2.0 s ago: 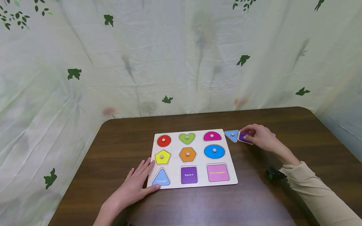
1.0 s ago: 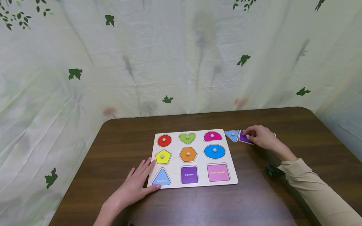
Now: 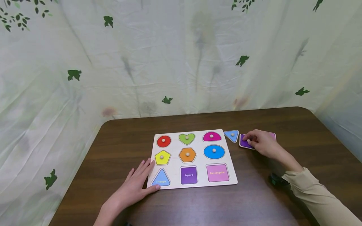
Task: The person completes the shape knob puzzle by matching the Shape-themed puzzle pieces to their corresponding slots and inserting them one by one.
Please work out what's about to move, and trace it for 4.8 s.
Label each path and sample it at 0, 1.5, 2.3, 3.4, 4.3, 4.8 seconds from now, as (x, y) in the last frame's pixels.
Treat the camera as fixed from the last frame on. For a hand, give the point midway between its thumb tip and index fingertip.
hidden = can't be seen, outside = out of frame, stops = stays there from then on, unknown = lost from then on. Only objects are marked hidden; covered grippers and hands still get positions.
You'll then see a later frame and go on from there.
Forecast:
purple square puzzle piece: (248, 142) (234, 155) (220, 161) (197, 167) (177, 169) (165, 174)
right hand: (241, 142) (226, 156) (214, 162) (189, 168) (168, 170) (157, 174)

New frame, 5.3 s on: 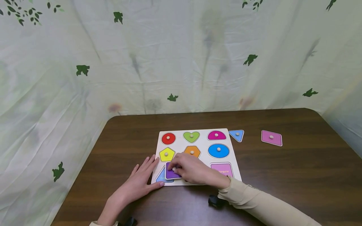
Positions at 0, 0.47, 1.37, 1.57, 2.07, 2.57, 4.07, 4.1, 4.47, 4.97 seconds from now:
purple square puzzle piece: (174, 170) (187, 170) (192, 173) stops
right hand: (166, 171) (178, 171) (185, 173) (187, 170) (205, 156) (223, 146) (231, 135) stops

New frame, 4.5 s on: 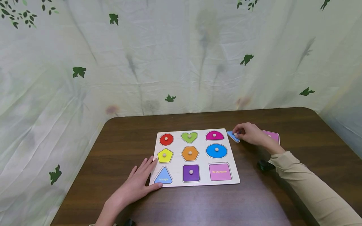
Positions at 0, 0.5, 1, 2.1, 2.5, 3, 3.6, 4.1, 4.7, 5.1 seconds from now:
blue triangle puzzle piece: (234, 136) (236, 138) (236, 142) (225, 155) (219, 160) (208, 164) (192, 168) (179, 169) (166, 170) (163, 174)
right hand: (229, 135) (231, 137) (231, 142) (219, 157) (213, 161) (203, 166) (187, 169) (174, 172) (160, 173) (158, 175)

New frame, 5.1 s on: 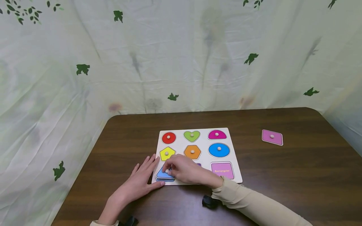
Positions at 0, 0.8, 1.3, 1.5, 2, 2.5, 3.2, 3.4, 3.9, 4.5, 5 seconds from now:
right hand: (160, 173) (159, 176) (162, 173) (165, 172) (178, 168) (197, 162) (229, 152) (237, 149) (256, 144) (268, 137) (265, 138)

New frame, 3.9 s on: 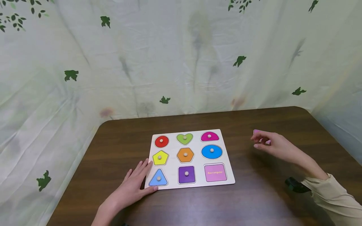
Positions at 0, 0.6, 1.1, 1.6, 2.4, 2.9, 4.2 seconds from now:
pink rectangle puzzle piece: (262, 137) (264, 137) (263, 137) (262, 138) (258, 144) (253, 149) (234, 160)
right hand: (247, 144) (259, 136) (256, 138) (256, 138) (252, 145) (247, 150) (228, 162)

